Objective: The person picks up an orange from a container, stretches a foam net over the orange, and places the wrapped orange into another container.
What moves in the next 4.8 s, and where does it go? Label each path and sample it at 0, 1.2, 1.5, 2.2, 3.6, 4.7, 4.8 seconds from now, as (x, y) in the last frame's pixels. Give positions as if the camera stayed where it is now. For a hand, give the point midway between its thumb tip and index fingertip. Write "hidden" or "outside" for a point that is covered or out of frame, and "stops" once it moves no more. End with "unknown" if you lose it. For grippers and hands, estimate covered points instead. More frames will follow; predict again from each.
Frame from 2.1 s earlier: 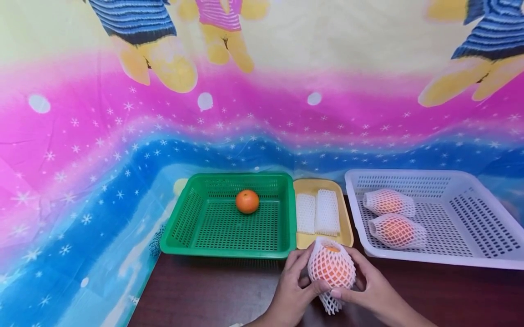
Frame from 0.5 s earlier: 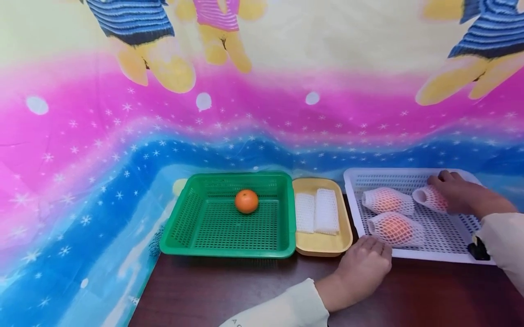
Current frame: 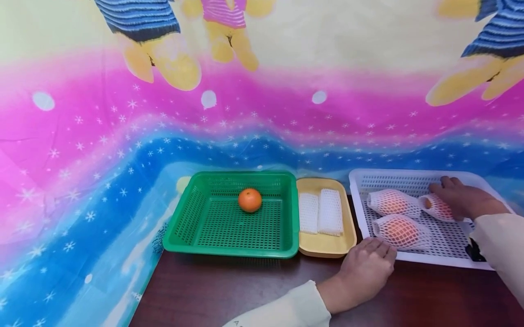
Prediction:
orange: (250, 201) (250, 201) (250, 201) (249, 199) (244, 198) (300, 230) (304, 235)
left hand: (398, 257) (374, 257) (292, 250) (230, 254) (230, 231) (299, 228) (304, 233)
right hand: (454, 209) (428, 192) (351, 192) (253, 201) (244, 199) (303, 231) (307, 236)

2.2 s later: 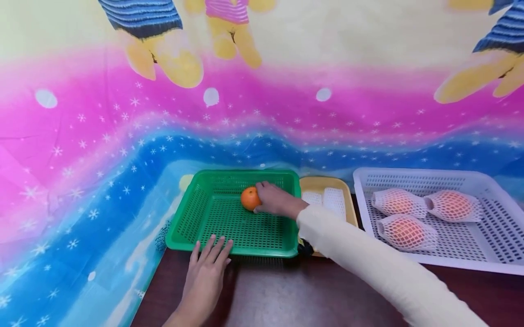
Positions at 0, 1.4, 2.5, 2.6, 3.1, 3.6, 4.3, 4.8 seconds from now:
orange: (251, 198) (247, 196) (303, 230) (307, 235) (331, 271) (332, 291) stops
left hand: (232, 253) (232, 230) (302, 228) (307, 233) (332, 271) (333, 289) stops
right hand: (256, 200) (247, 198) (306, 231) (311, 236) (334, 276) (335, 294) stops

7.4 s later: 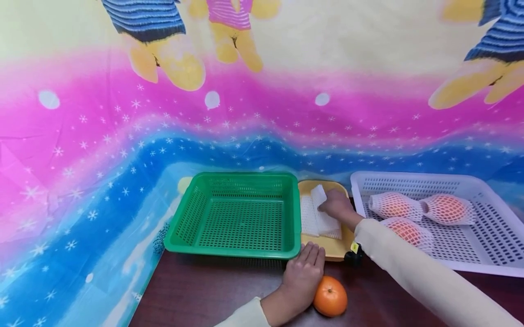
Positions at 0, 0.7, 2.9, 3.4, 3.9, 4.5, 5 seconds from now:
white foam net sleeve: (325, 210) (334, 211) (340, 269) (334, 257) (351, 294) (336, 282) (331, 294)
left hand: (324, 256) (332, 258) (316, 256) (305, 240) (325, 269) (309, 263) (310, 279)
right hand: (324, 206) (334, 204) (366, 252) (361, 248) (377, 271) (367, 270) (352, 278)

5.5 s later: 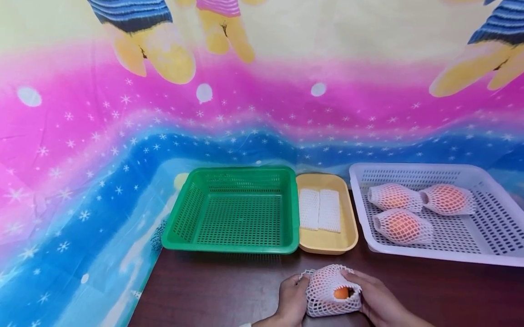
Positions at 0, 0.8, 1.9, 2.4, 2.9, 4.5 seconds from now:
orange: (332, 289) (332, 288) (331, 288) (319, 280) (330, 277) (404, 224)
white foam net sleeve: (332, 291) (332, 286) (331, 287) (318, 282) (330, 280) (404, 226)
left hand: (314, 280) (315, 272) (314, 268) unknown
right hand: (342, 273) (338, 266) (342, 262) (334, 266) (334, 279) (401, 234)

